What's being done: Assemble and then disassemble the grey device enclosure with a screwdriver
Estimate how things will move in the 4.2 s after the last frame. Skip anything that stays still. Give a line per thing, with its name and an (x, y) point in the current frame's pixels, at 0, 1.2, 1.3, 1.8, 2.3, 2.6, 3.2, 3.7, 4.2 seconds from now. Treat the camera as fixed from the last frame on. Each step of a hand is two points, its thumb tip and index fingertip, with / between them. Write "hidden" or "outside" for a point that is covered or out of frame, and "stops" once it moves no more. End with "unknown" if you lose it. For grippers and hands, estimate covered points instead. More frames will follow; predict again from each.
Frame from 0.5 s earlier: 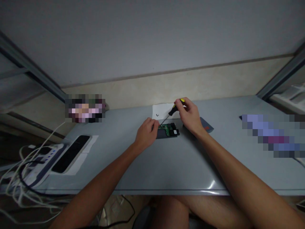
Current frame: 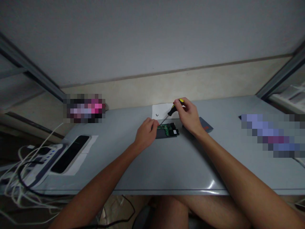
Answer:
black and yellow screwdriver: (172, 111) (167, 112) (165, 113) (158, 113) (164, 110) (161, 113) (163, 113) (162, 116) (162, 114)
right hand: (174, 100)/(175, 107) (166, 104)/(165, 107) (164, 105)/(161, 106) (150, 106)/(153, 106) (156, 100)/(157, 102) (162, 96)/(156, 103) (166, 94)/(159, 101) (155, 104)/(163, 105) (161, 99)/(161, 105)

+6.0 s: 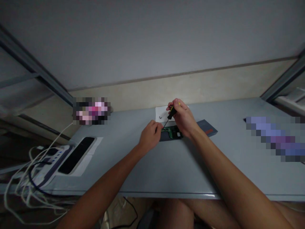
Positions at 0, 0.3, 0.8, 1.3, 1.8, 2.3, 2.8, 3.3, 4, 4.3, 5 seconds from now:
right hand: (174, 98)/(171, 106) (173, 98)/(171, 107) (178, 93)/(170, 107) (174, 99)/(173, 107) (181, 94)/(173, 109) (173, 101)/(175, 106) (180, 94)/(177, 103) (173, 102)/(175, 105) (177, 98)/(174, 101) (173, 101)/(177, 106) (176, 92)/(166, 104)

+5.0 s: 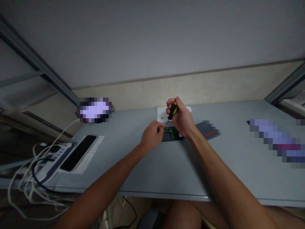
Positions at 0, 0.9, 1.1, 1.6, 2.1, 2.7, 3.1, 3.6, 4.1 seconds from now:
right hand: (179, 92)/(169, 104) (177, 94)/(171, 105) (173, 97)/(174, 105) (183, 93)/(174, 103) (172, 99)/(174, 106) (172, 101)/(175, 104) (178, 95)/(171, 98) (178, 97)/(179, 107) (177, 101)/(178, 104)

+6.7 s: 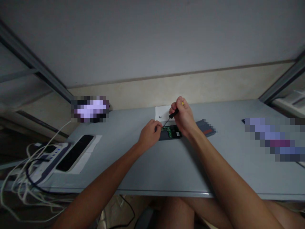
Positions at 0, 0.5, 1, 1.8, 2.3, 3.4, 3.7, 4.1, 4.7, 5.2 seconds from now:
black and yellow screwdriver: (173, 115) (171, 115) (171, 113) (174, 111) (209, 124) (200, 128) (192, 133) (187, 132) (183, 121) (179, 113)
grey enclosure base with green circuit board: (170, 132) (170, 132) (170, 133) (170, 132) (170, 132) (173, 135) (169, 135) (168, 135) (179, 138) (172, 131)
grey enclosure cover with red lettering: (205, 128) (205, 128) (205, 128) (205, 128) (196, 131) (186, 132) (182, 133) (176, 133) (180, 131) (172, 124)
left hand: (158, 126)/(162, 128) (158, 126)/(163, 127) (158, 126)/(162, 128) (159, 127)/(164, 128) (164, 130)/(166, 125) (170, 145)/(172, 126) (171, 145)/(171, 125) (172, 145)/(172, 123) (172, 139)/(171, 128) (164, 125)/(159, 134)
right hand: (178, 94)/(177, 103) (173, 99)/(173, 103) (177, 95)/(171, 99) (182, 91)/(175, 100) (193, 132)/(188, 124) (184, 133)/(183, 128) (184, 140)/(180, 133) (177, 139)/(174, 133) unknown

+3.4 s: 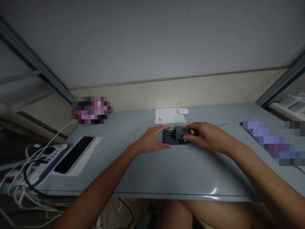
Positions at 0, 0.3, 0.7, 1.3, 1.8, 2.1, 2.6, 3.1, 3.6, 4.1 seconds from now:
black and yellow screwdriver: (199, 131) (192, 135) (187, 134) (182, 124) (179, 116) (178, 117) (182, 113) (187, 117) (186, 118) (185, 112)
grey enclosure base with green circuit board: (173, 137) (169, 137) (168, 138) (179, 141) (172, 133) stops
grey enclosure cover with red lettering: (185, 134) (181, 136) (176, 135) (180, 134) (172, 127) stops
left hand: (170, 147)/(172, 129) (171, 148)/(171, 127) (172, 148)/(171, 125) (172, 141)/(171, 131) (164, 127)/(159, 136) (164, 128)/(164, 131) (165, 134)/(164, 123) (163, 133)/(162, 125) (164, 131)/(166, 131) (163, 133)/(165, 132)
right hand: (184, 136)/(183, 131) (184, 143)/(179, 136) (177, 142)/(174, 135) unknown

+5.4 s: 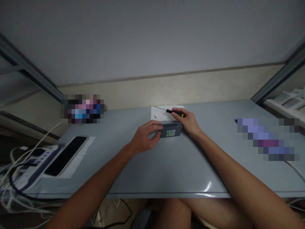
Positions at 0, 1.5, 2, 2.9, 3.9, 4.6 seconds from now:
black and yellow screwdriver: (171, 112) (189, 105) (196, 106) (191, 113) (192, 114) (195, 113)
grey enclosure base with green circuit board: (170, 133) (164, 130) (170, 130) (170, 129) (171, 129) (173, 130)
grey enclosure cover with red lettering: (170, 125) (164, 122) (170, 122) (171, 122) (171, 121) (173, 122)
small black screw: hidden (168, 105) (175, 109) (175, 122) (177, 121) (180, 122)
left hand: (160, 133)/(164, 130) (154, 129)/(158, 124) (164, 129)/(169, 126) (169, 125)/(171, 125) (172, 125)/(174, 124) (173, 127)/(177, 124)
right hand: (171, 113)/(172, 111) (195, 97)/(194, 103) (202, 99)/(201, 103) (194, 105)/(196, 109) (194, 105)/(197, 109) (199, 104)/(201, 108)

